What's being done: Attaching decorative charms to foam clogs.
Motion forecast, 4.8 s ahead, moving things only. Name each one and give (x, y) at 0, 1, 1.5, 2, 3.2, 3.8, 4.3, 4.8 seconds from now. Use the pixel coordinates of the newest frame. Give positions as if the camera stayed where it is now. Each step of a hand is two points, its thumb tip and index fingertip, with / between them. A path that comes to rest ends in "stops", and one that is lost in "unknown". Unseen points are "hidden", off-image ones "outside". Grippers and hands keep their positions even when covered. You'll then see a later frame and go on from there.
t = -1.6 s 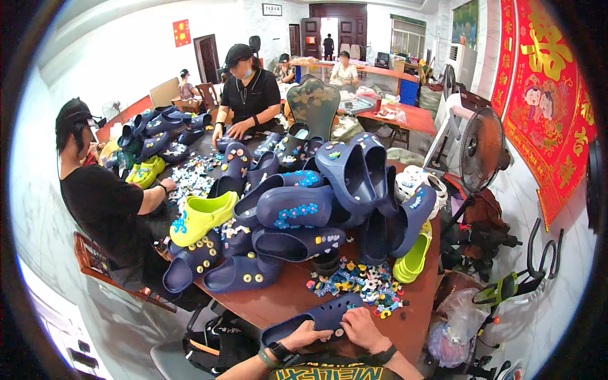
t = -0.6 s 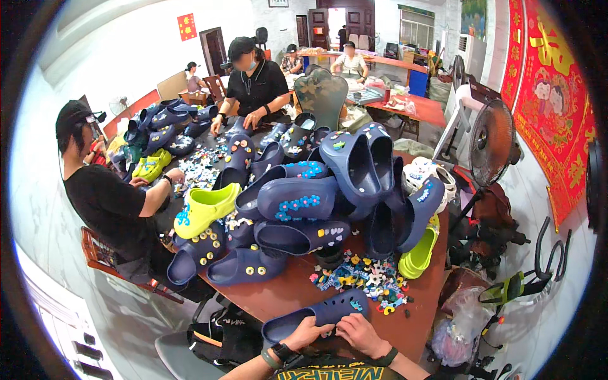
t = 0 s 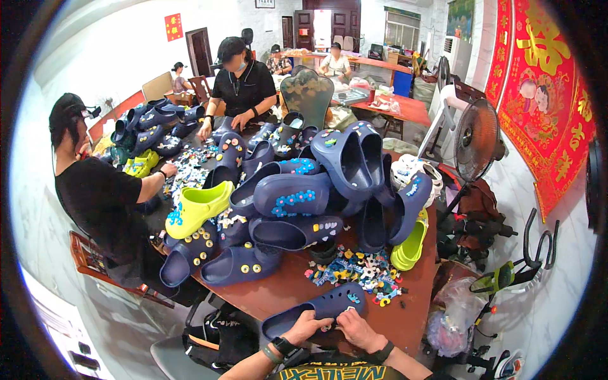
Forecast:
left hand: (332, 321)/(330, 322) (331, 319)/(329, 320) (335, 313)/(332, 311) (336, 313)/(323, 316) (325, 315)/(334, 303) (335, 316)/(344, 303) (335, 312)/(345, 300) (348, 308)/(340, 308)
right hand: (340, 328)/(338, 322) (346, 324)/(348, 319) (333, 324)/(339, 313) (330, 327)/(334, 318) (333, 327)/(331, 318) (338, 324)/(340, 317) (340, 320)/(342, 317) (381, 282)/(386, 271)

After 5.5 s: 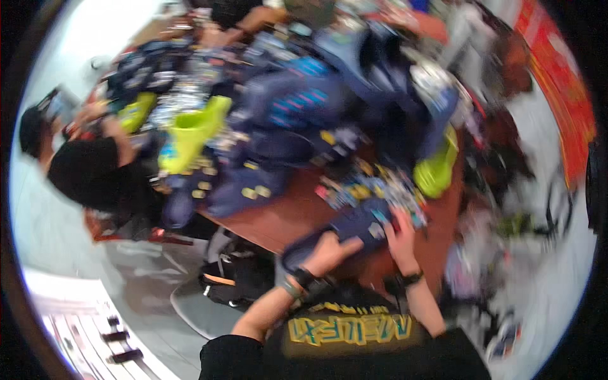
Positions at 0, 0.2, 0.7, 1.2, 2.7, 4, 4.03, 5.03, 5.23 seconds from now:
white and purple charm: (376, 231) (376, 231) (378, 235) hidden (403, 249) stops
left hand: (361, 243)/(360, 232) (356, 235)/(356, 231) (356, 240)/(359, 233) (353, 239)/(355, 233) (358, 241)/(359, 232) (366, 242)/(371, 237) (367, 242)/(372, 236) (365, 241)/(363, 246) (352, 225)/(355, 237)
right hand: (387, 225)/(392, 211) (399, 229)/(403, 220) (371, 244)/(379, 229) (365, 234)/(377, 242) (412, 211)/(416, 201) (357, 210)/(358, 212) (357, 208)/(358, 211) (358, 226)/(355, 219) (362, 228)/(354, 218)

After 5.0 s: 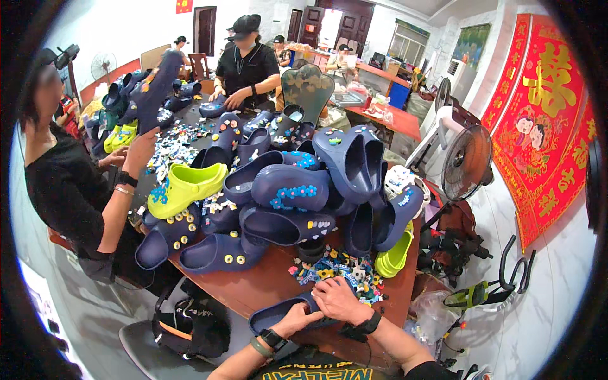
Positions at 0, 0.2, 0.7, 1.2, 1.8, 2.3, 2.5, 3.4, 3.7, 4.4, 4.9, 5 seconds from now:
yellow heart charm: hidden hidden hidden hidden hidden hidden hidden (375, 287) (337, 293) (335, 306) stops
left hand: (325, 312)/(322, 316) (312, 299)/(315, 309) (312, 301)/(311, 309) (313, 303)/(316, 305) (311, 301)/(313, 307) (310, 310)/(310, 306) (310, 320)/(308, 317) (310, 319)/(303, 314) (316, 318)/(309, 314) (323, 320)/(311, 322) (324, 322)/(304, 329) (325, 321)/(307, 330)
right hand: (319, 299)/(315, 293) (322, 301)/(315, 292) (320, 306)/(313, 298) (318, 305)/(312, 300) (315, 310)/(313, 306) (328, 310)/(327, 304) (366, 304)/(366, 304) (374, 289)/(375, 282) (342, 301)/(340, 293) (336, 320)/(333, 307) (340, 310)/(343, 304) (340, 312)/(344, 303)

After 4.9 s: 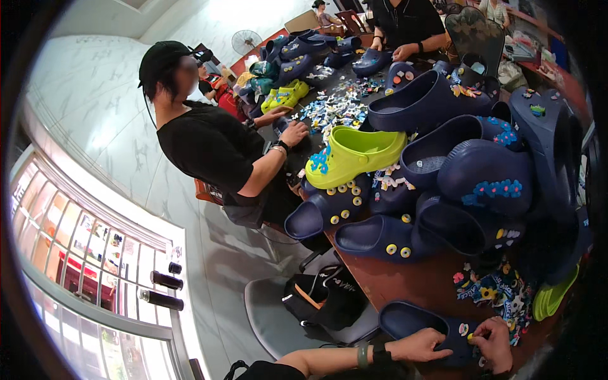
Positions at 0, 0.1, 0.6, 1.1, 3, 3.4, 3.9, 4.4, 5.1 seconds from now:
yellow heart charm: (471, 336) (472, 338) (463, 333) (469, 336) (469, 337) (472, 333) (473, 334) (472, 337) (479, 313)
left hand: (450, 351)/(429, 348) (451, 350)/(430, 349) (445, 349)/(426, 348) (444, 340)/(447, 342) (441, 338)/(450, 340) (438, 337)/(443, 340) (441, 340)/(450, 340) (440, 341)/(451, 341) (441, 351)/(447, 347)
right hand: (473, 342)/(480, 336) (472, 344)/(482, 335) (458, 337)/(468, 328) (467, 338)/(471, 335) (463, 336)/(469, 326) (464, 332)/(475, 325) (464, 335)/(476, 327) (468, 339)/(472, 334) (486, 323)/(485, 323)

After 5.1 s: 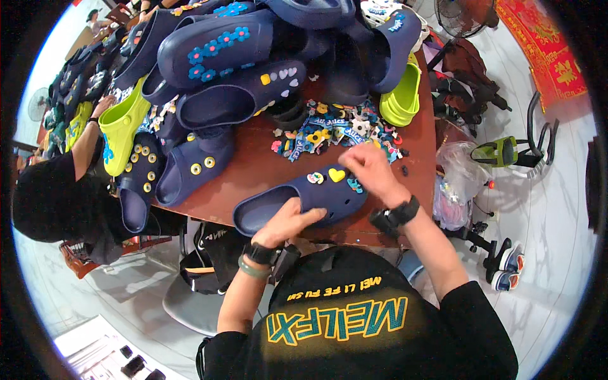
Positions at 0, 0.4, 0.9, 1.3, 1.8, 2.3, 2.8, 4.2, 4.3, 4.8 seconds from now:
navy foam clog: (301, 199) (299, 198) (296, 187) (297, 186) (299, 185) (297, 185) (296, 184) (296, 187) (297, 189) (295, 179)
red charm: hidden hidden hidden (372, 167) (372, 167) (372, 167) (372, 167) (372, 167) (354, 199) (327, 189)
left hand: (323, 211)/(329, 204) (318, 210)/(319, 206) (308, 187)/(314, 192) (307, 184)/(302, 207) (305, 195)/(305, 204) (304, 201)/(303, 195) (309, 203)/(306, 196) (312, 204)/(310, 197) (313, 205)/(311, 198) (311, 201)/(311, 192)
right hand: (344, 159)/(344, 160) (334, 133)/(335, 131) (344, 142)/(342, 137) (321, 208)/(321, 198) (320, 226)/(313, 205) (323, 223)/(308, 204) (359, 189)/(355, 185) (371, 190)/(371, 183) (360, 201)/(361, 190) (334, 193)/(331, 188)

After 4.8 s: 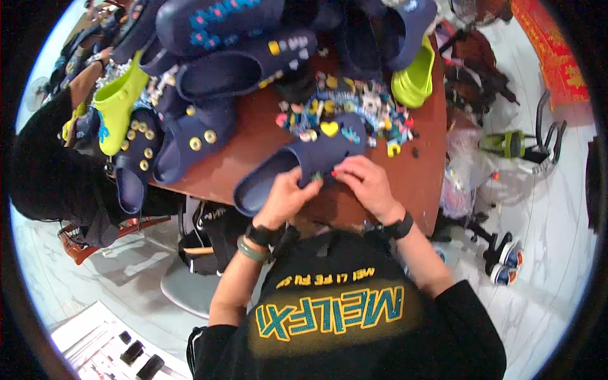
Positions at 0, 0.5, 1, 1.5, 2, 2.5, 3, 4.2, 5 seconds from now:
navy foam clog: (302, 161) (303, 169) (303, 166) (302, 174) (307, 165) (306, 167) (305, 168) (303, 169) outside
dark green charm: (317, 176) (317, 176) (317, 176) (317, 176) (317, 176) (317, 176) (317, 176) (317, 176) outside
red charm: (335, 173) (337, 182) (332, 178) (335, 182) (334, 178) (334, 178) (334, 178) (334, 178) outside
small pale blue and white charm: hidden hidden hidden hidden hidden (367, 149) (345, 160) (347, 159) hidden
left hand: (318, 184)/(318, 176) (325, 188)/(322, 186) (323, 188)/(319, 183) (327, 190)/(330, 182) (318, 186)/(319, 175) (321, 189)/(318, 177) (322, 187)/(322, 176) (329, 186)/(324, 178) outside
right hand: (341, 177)/(339, 173) (338, 182)/(341, 177) (333, 177)/(344, 175) (332, 176)/(345, 175) (355, 175)/(362, 178) (368, 158)/(368, 151) (350, 172)/(349, 161) (353, 186)/(352, 173) (373, 194)/(370, 187)

